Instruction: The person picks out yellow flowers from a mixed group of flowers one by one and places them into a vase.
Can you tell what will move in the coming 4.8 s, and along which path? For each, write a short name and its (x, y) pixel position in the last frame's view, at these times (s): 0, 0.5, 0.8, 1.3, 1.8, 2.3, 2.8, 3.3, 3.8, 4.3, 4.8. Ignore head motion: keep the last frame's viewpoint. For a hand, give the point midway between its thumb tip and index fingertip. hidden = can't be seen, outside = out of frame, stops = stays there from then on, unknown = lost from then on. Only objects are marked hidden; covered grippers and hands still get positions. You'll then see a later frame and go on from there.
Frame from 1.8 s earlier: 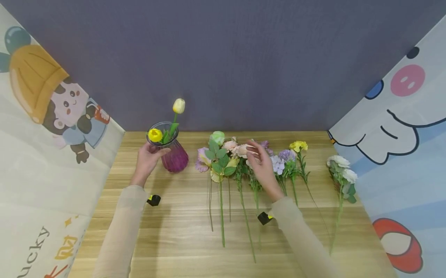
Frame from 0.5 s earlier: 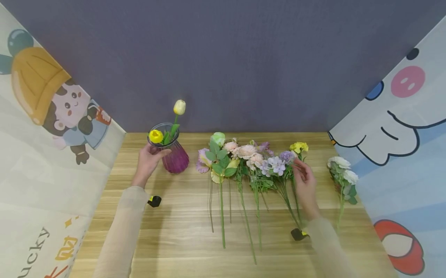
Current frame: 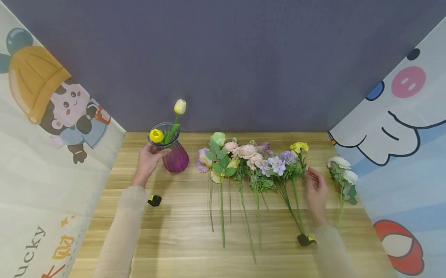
yellow carnation: (300, 150) (300, 150) (300, 150) (300, 150) (300, 150) (300, 150) (300, 151) (304, 151) (308, 151) (298, 143) (306, 135)
right hand: (311, 173) (315, 179) (317, 182) (315, 187) (314, 189) (312, 190) (311, 191) (309, 192) (308, 190) (307, 186) (308, 181)

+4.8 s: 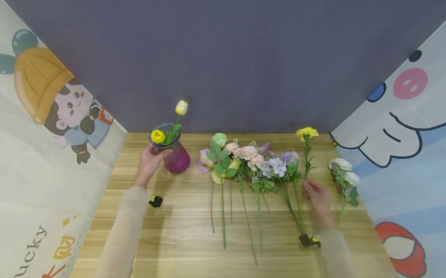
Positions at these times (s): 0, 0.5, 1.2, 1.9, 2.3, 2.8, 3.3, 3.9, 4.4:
yellow carnation: (307, 136) (307, 129) (309, 119) (313, 112) (321, 109) (326, 125) (321, 123) (309, 128) (305, 125)
right hand: (309, 182) (306, 178) (301, 173) (291, 167) (286, 160) (276, 157) (264, 152) (256, 144) (249, 132)

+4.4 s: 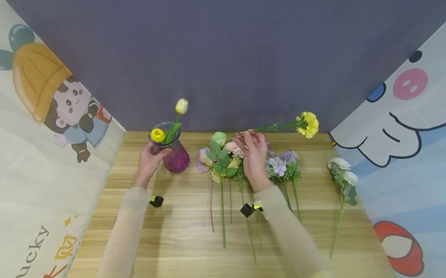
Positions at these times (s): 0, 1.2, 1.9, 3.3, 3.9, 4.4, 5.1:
yellow carnation: (305, 125) (280, 93) (257, 82) (236, 139) (224, 141) (225, 131) (234, 127)
right hand: (250, 132) (211, 119) (197, 119) (183, 131) (182, 135) (188, 130) (204, 125)

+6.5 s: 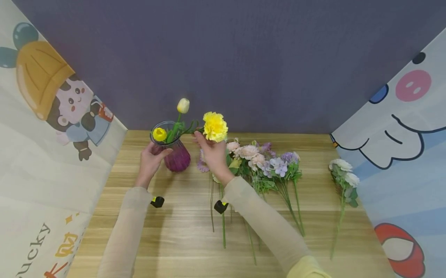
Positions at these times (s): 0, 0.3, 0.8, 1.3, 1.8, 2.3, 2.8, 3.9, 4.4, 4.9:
yellow carnation: (214, 127) (211, 127) (205, 129) (201, 128) (193, 125) stops
right hand: (198, 132) (196, 134) (193, 136) (191, 138) (195, 140) (206, 146) (216, 151) (228, 167) (230, 175) (230, 183)

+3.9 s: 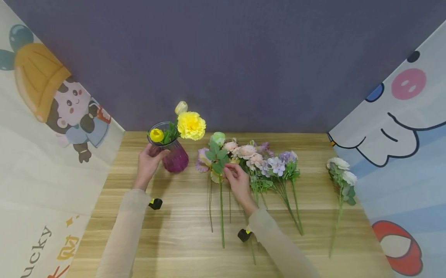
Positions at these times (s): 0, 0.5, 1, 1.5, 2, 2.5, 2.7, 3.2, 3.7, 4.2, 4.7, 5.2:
pale yellow poppy: (219, 175) (219, 175) (219, 175) (219, 175) (219, 175) (228, 169) (228, 169) (229, 168) (232, 165) (232, 162) (233, 159) (236, 155)
right hand: (226, 167) (228, 175) (229, 183) (228, 187) (228, 190) (228, 190) (228, 190) (228, 190) (228, 188) (230, 185) (231, 182) (235, 178)

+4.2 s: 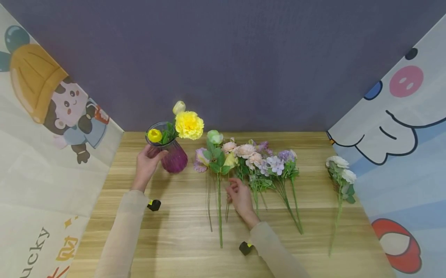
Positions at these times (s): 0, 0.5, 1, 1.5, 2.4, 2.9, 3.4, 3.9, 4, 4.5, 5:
pale yellow poppy: (229, 161) (228, 159) (231, 154) (232, 151) (237, 143) (234, 140) (232, 134) (229, 126) (230, 123) (228, 114) (239, 102)
right hand: (229, 185) (231, 182) (234, 177) (233, 173) (234, 167) (232, 164) (230, 160) (228, 152) (228, 150) (225, 140) (223, 125)

